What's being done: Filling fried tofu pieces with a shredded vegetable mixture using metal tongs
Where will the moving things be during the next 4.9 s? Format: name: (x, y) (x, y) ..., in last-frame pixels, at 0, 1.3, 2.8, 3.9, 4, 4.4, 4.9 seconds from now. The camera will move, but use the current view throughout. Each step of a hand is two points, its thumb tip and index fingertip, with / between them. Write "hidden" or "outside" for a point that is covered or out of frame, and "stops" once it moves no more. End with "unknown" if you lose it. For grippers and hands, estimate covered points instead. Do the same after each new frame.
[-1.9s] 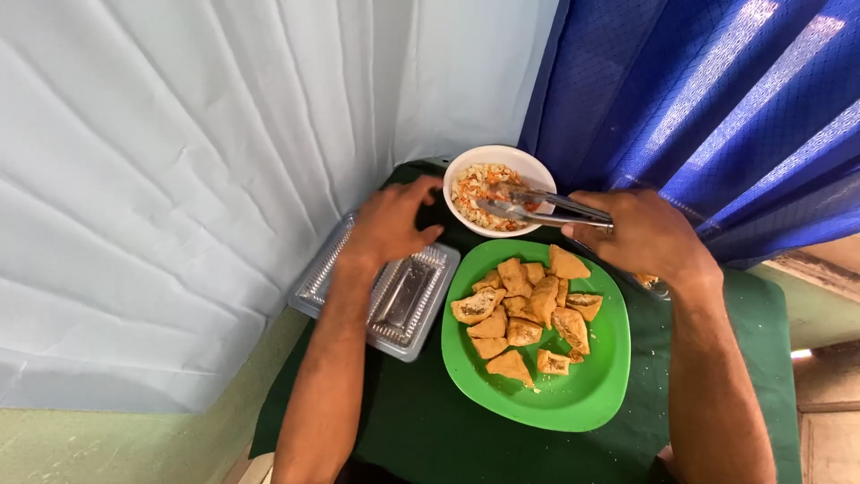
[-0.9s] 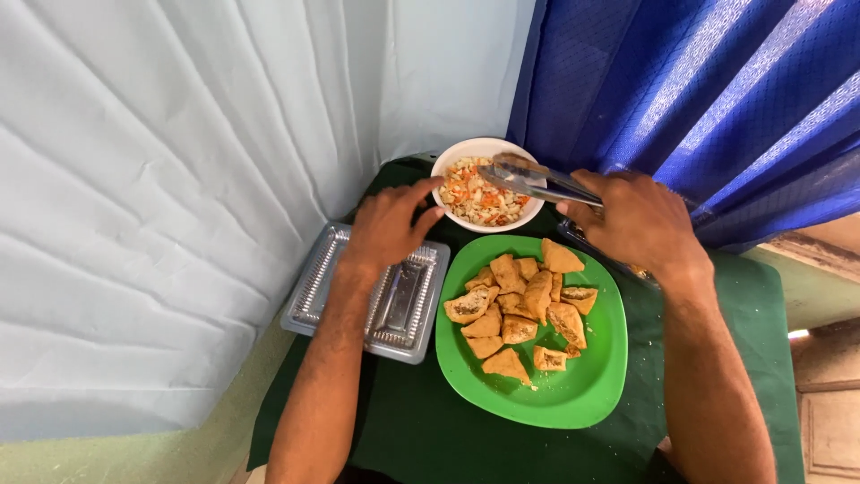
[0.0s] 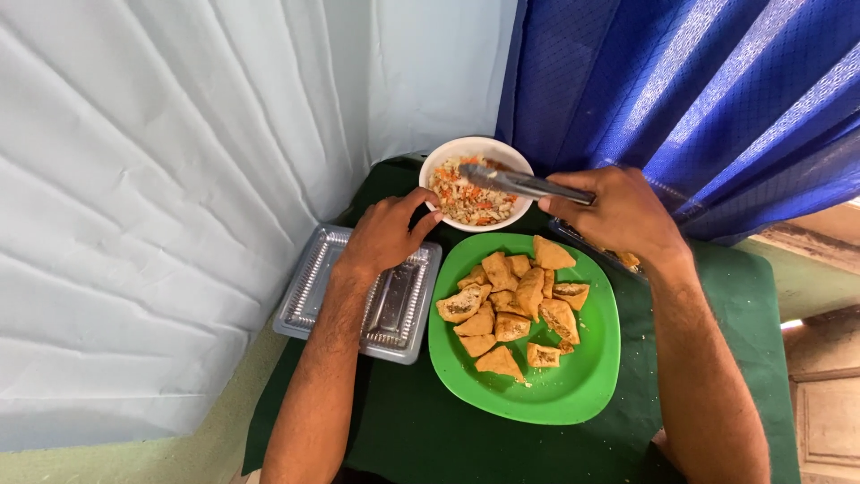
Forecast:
metal tongs: (527, 184) (490, 197) (505, 188) (531, 184) (525, 188) (514, 197) (523, 181)
left hand: (438, 215)/(438, 203) (439, 224)/(436, 202) (442, 223)/(436, 202) (442, 225)/(434, 210) (444, 223)/(437, 203) (444, 224)/(437, 203) (447, 230)/(434, 203)
right hand: (545, 206)/(541, 180) (512, 219)/(515, 193) (537, 209)/(524, 176) (552, 199)/(561, 192) (545, 203)/(547, 196) (534, 205)/(533, 191) (548, 194)/(549, 195)

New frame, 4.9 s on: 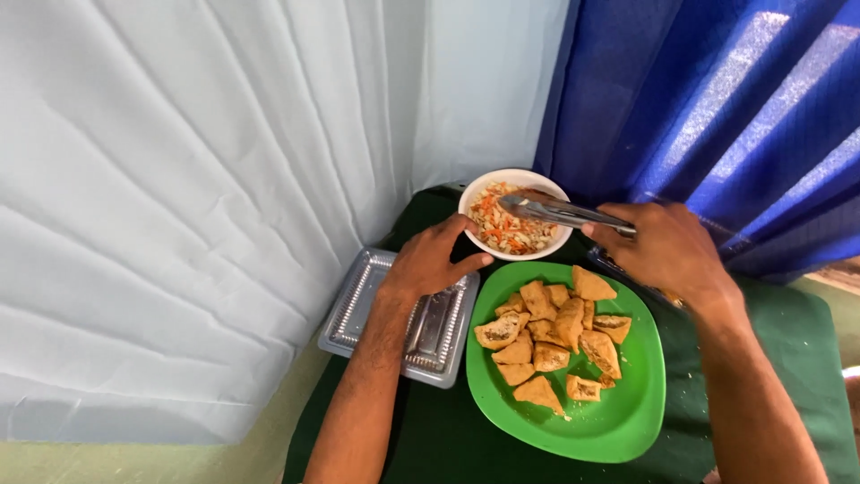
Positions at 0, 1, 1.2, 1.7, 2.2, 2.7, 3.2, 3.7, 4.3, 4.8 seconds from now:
metal tongs: (564, 214) (547, 224) (572, 205) (557, 219) (570, 210) (540, 227) (544, 219) (560, 216) (523, 238) (551, 213)
right hand: (590, 227)/(590, 227) (585, 229)/(585, 224) (599, 216)/(602, 218) (580, 237)/(572, 214) (601, 234)/(604, 195) (551, 259)/(556, 221) (558, 246)/(563, 218) (582, 239)/(592, 216) (539, 263)/(544, 232) (568, 239)/(581, 211)

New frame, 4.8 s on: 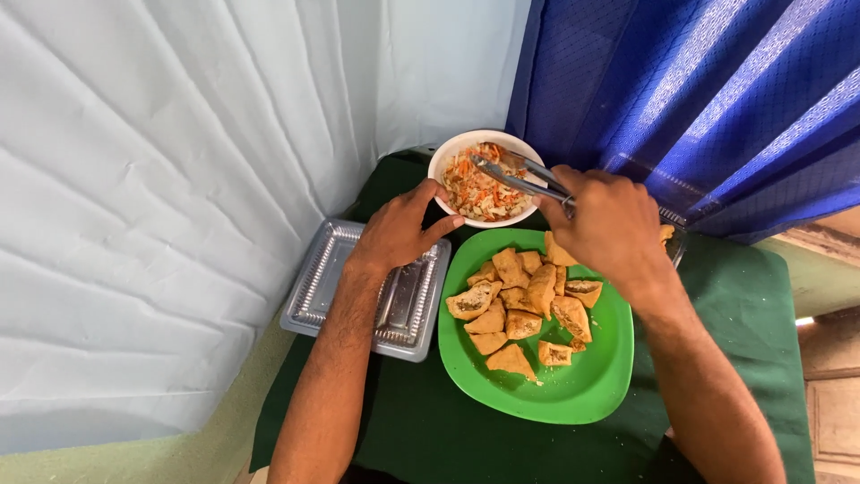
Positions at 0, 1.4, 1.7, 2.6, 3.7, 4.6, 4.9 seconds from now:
metal tongs: (524, 176) (540, 170) (547, 171) (517, 196) (497, 204) (544, 174) (535, 197)
right hand: (542, 204)/(555, 174) (560, 190)/(566, 169) (564, 200)/(573, 181) (534, 219)/(533, 190) (512, 232)/(517, 199) (559, 203)/(570, 176) (549, 219)/(555, 213)

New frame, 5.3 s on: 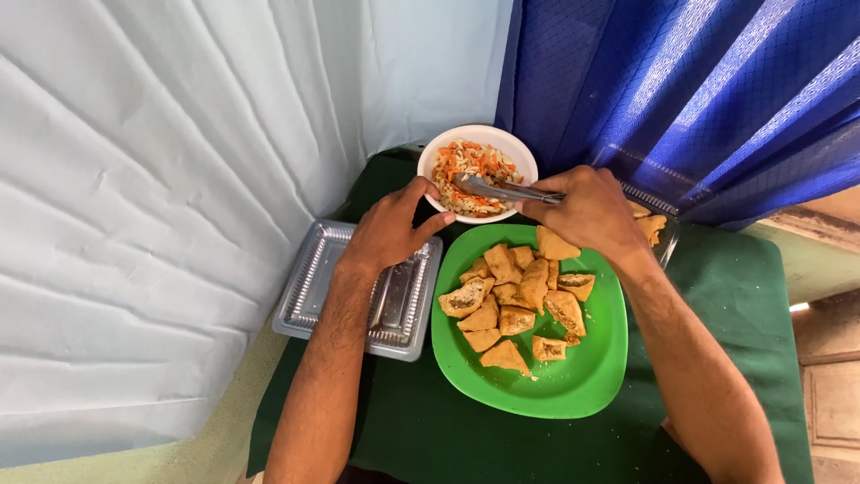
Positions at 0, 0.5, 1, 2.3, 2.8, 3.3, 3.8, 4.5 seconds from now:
metal tongs: (511, 191) (524, 167) (556, 186) (514, 180) (534, 150) (507, 183) (497, 183) (533, 151)
right hand: (519, 203)/(522, 189) (536, 191)/(546, 159) (588, 206)/(578, 155) (543, 210)/(543, 173) (562, 173)/(575, 178) (548, 206)/(525, 163) (527, 195)/(515, 174) (563, 185)/(557, 165)

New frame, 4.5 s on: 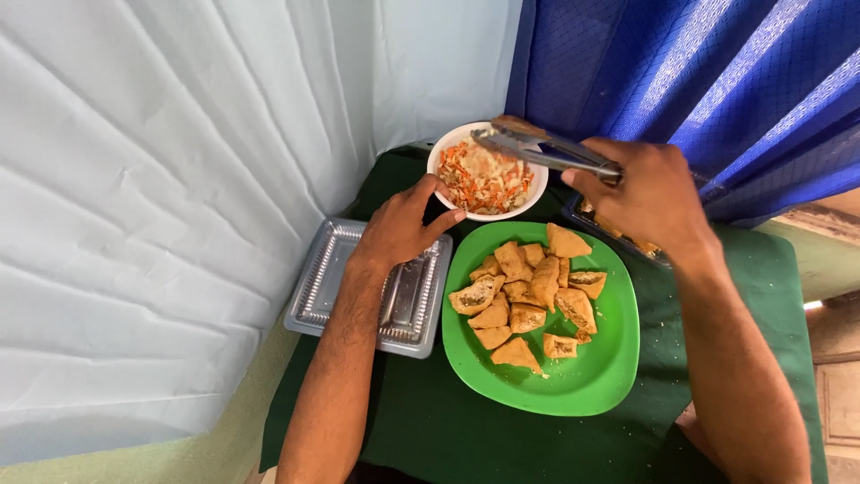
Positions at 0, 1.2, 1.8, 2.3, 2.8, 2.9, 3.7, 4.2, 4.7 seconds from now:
metal tongs: (544, 149) (530, 185) (534, 162) (539, 190) (538, 180) (542, 177) (512, 196) (524, 183) (551, 173)
right hand: (574, 182)/(568, 163) (548, 202)/(552, 189) (552, 195)/(554, 171) (562, 217)/(554, 174) (564, 201)/(549, 167) (569, 199)/(562, 163) (537, 223)/(530, 189) (548, 211)/(542, 179) (573, 203)/(576, 151)

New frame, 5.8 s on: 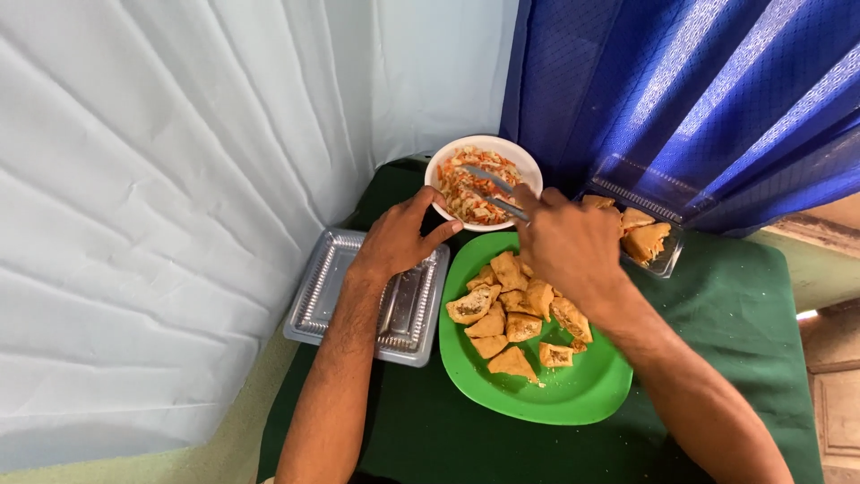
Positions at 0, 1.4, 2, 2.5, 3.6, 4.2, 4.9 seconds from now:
metal tongs: (500, 194) (501, 185) (528, 167) (542, 184) (523, 173) (553, 185) (508, 193)
right hand: (526, 226)/(524, 198) (531, 209)/(517, 185) (552, 190)/(554, 159) (570, 212)/(567, 165) (542, 205)/(558, 171) (594, 203)/(572, 162) (540, 207)/(544, 200)

